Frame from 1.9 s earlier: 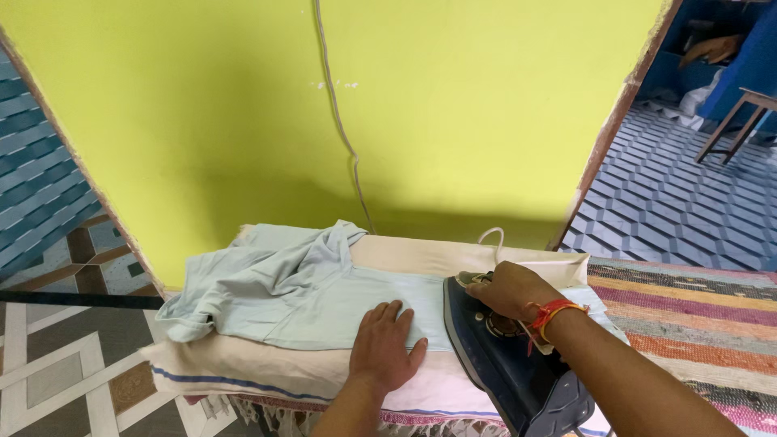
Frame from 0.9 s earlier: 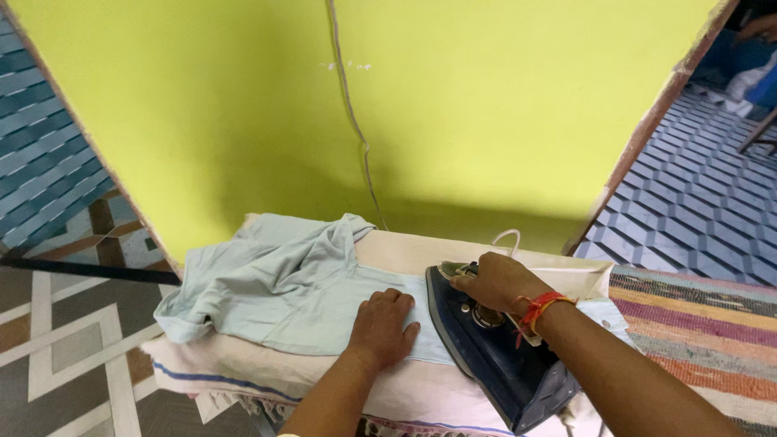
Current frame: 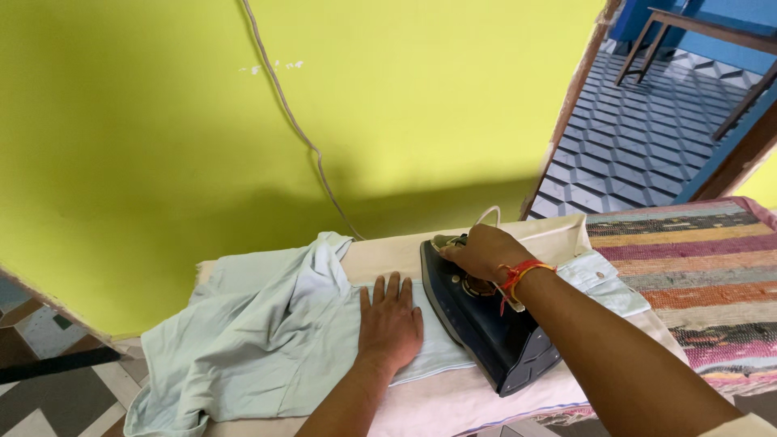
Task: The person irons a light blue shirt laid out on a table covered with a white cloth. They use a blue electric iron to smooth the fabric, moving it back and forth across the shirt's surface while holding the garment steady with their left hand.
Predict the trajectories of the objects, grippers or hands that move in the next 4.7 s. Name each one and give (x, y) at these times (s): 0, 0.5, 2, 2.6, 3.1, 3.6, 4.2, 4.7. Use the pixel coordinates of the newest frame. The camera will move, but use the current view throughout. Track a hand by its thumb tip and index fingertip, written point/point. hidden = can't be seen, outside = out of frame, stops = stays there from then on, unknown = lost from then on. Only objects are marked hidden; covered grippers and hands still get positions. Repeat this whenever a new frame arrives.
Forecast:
blue electric iron: (486, 310) (495, 342) (478, 327) (478, 328) (466, 328) (461, 328) (458, 319) (476, 342)
left hand: (416, 309)/(405, 279) (418, 309)/(406, 290) (415, 285)/(418, 279) (408, 286)/(415, 277) (415, 280)/(417, 269) (418, 281)/(420, 267) (416, 280)/(420, 267) (414, 294)/(416, 276)
right hand: (442, 254)/(480, 261) (454, 281)/(493, 288) (449, 279)/(484, 283) (456, 269)/(491, 264) (446, 270)/(478, 264) (443, 273)/(477, 269) (439, 267)/(471, 264) (453, 296)/(481, 294)

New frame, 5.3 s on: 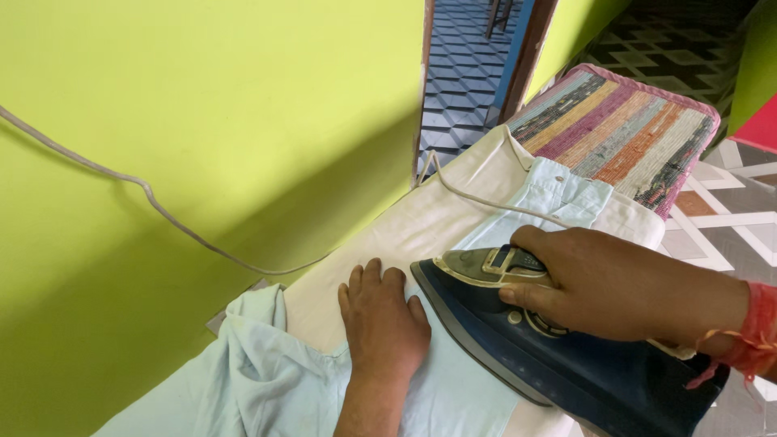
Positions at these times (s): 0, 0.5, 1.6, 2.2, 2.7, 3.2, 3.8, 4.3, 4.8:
blue electric iron: (561, 342) (556, 329) (547, 312) (568, 325) (570, 324) (566, 319) (553, 306) (543, 301) (572, 326)
left hand: (413, 298)/(399, 272) (416, 303)/(402, 269) (424, 312)/(419, 270) stops
right hand: (499, 293)/(519, 266) (502, 283)/(521, 252) (493, 261)/(522, 243) (517, 267)/(542, 251) (520, 265)/(545, 254) (516, 260)/(543, 245) (504, 248)/(536, 243) (491, 246)/(524, 237) (517, 266)/(546, 254)

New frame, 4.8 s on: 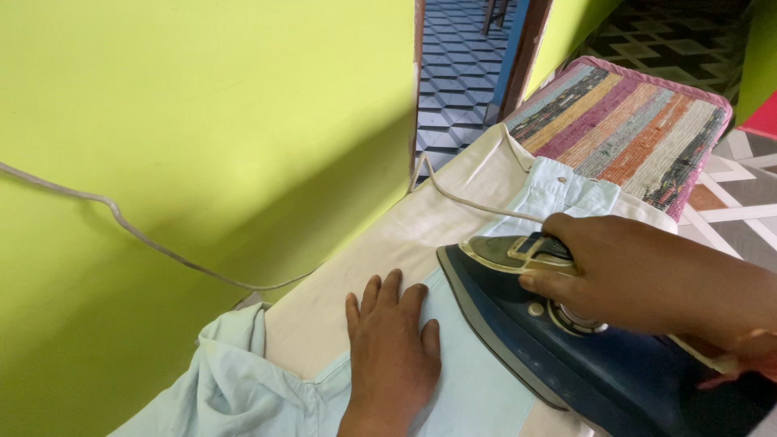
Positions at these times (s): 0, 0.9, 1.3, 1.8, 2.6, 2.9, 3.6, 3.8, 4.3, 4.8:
blue electric iron: (586, 340) (560, 317) (592, 333) (606, 336) (584, 309) (597, 327) (577, 330) (575, 333) (584, 348) (577, 355)
left hand: (430, 326)/(422, 281) (441, 334)/(432, 282) (442, 335)/(434, 284) (443, 340)/(434, 288) (447, 340)/(434, 284) (449, 340)/(436, 283) (450, 339)/(434, 282) (444, 337)/(425, 280) (414, 320)/(411, 285) (410, 313)/(394, 296)
right hand: (525, 275)/(555, 260) (504, 254)/(539, 235) (538, 266)/(569, 250) (553, 272)/(587, 260) (530, 243)/(568, 235) (539, 259)/(571, 250) (519, 270)/(551, 258) (505, 271)/(537, 255) (513, 283)/(548, 270) (513, 294)/(550, 285)

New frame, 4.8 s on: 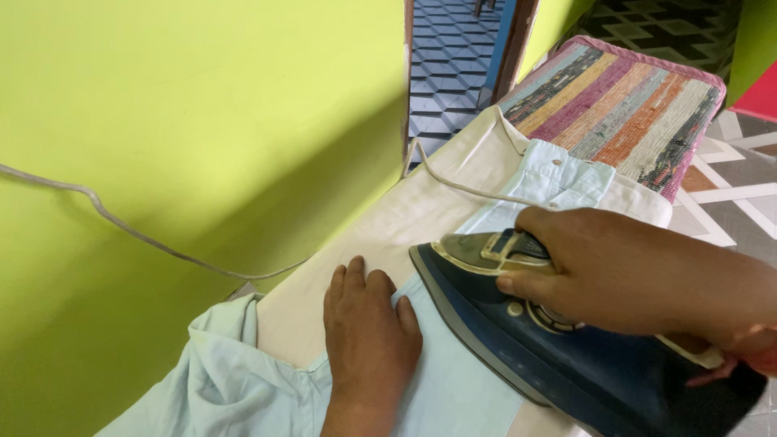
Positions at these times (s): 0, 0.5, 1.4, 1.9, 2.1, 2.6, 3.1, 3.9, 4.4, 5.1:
blue electric iron: (568, 340) (549, 331) (547, 352) (555, 363) (519, 338) (565, 359) (559, 348) (575, 346) (591, 340) (599, 332)
left hand: (401, 301)/(386, 284) (389, 306)/(377, 296) (378, 301)/(374, 284) (377, 301)/(373, 286) (378, 302)/(375, 280) (394, 302)/(390, 278) (395, 302)/(389, 275) (421, 318)/(408, 264) stops
right hand: (504, 280)/(541, 270) (486, 275)/(529, 264) (475, 299)/(517, 280) (491, 309)/(527, 283) (450, 281)/(496, 258) (500, 304)/(540, 280) (500, 293)/(542, 273) (517, 284)/(519, 237) (533, 275)/(531, 234) (544, 265)/(547, 223)

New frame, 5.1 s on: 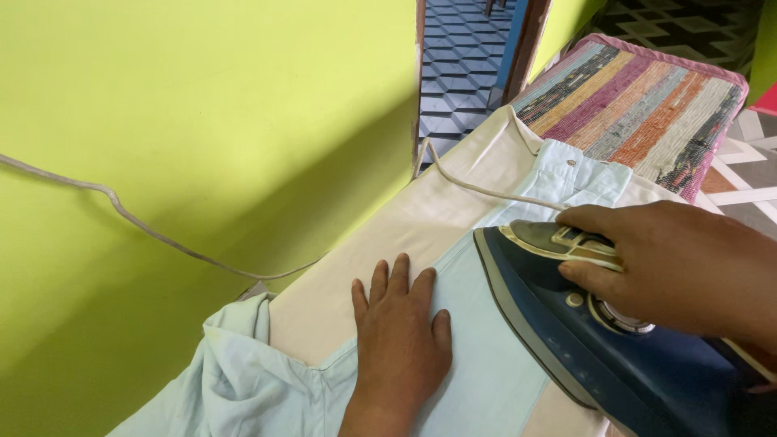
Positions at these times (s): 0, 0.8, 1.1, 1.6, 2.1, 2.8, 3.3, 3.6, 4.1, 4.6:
blue electric iron: (624, 335) (597, 312) (601, 321) (560, 303) (554, 323) (538, 322) (543, 341) (553, 352) (532, 327) (528, 334)
left hand: (441, 318)/(428, 264) (441, 317)/(428, 264) (439, 315)/(426, 264) (436, 310)/(423, 262) (425, 306)/(418, 260) (413, 301)/(406, 263) (410, 301)/(396, 260) stops
right hand: (567, 266)/(569, 224) (539, 245)/(545, 207) (537, 256)/(539, 213) (497, 239)/(502, 199) (489, 256)/(491, 218) (472, 255)/(479, 221) (477, 275)/(481, 244) (485, 288)/(489, 248) (467, 264)/(472, 232) (463, 265)/(469, 233)

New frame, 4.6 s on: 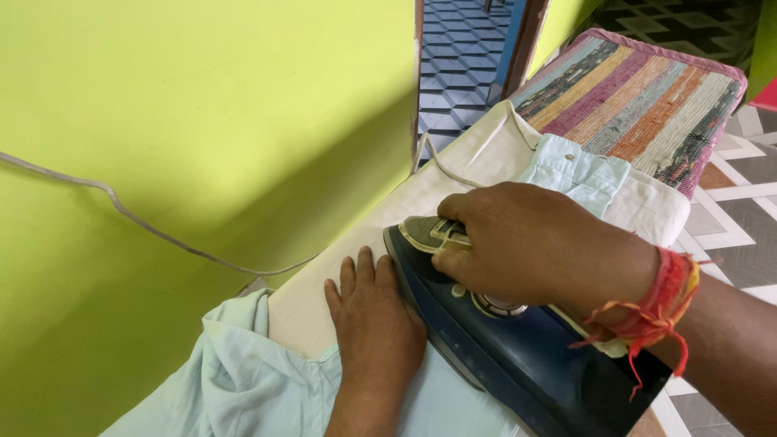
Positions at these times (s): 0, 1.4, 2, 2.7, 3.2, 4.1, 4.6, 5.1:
blue electric iron: (509, 325) (541, 318) (538, 309) (561, 309) (558, 283) (614, 337) (608, 313) (608, 292)
left hand: (396, 297)/(383, 251) (403, 296)/(397, 260) (410, 298)/(410, 256) (417, 304)/(429, 258) (422, 308)/(429, 263) (455, 331)/(449, 272) (466, 345)/(457, 279) (466, 348)/(456, 283)
right hand: (446, 257)/(454, 226) (479, 251)/(489, 219) (477, 242)/(489, 205) (503, 238)/(514, 206) (507, 214)/(520, 183) (557, 260)/(570, 225) (557, 241)/(569, 214) (557, 223)/(571, 192)

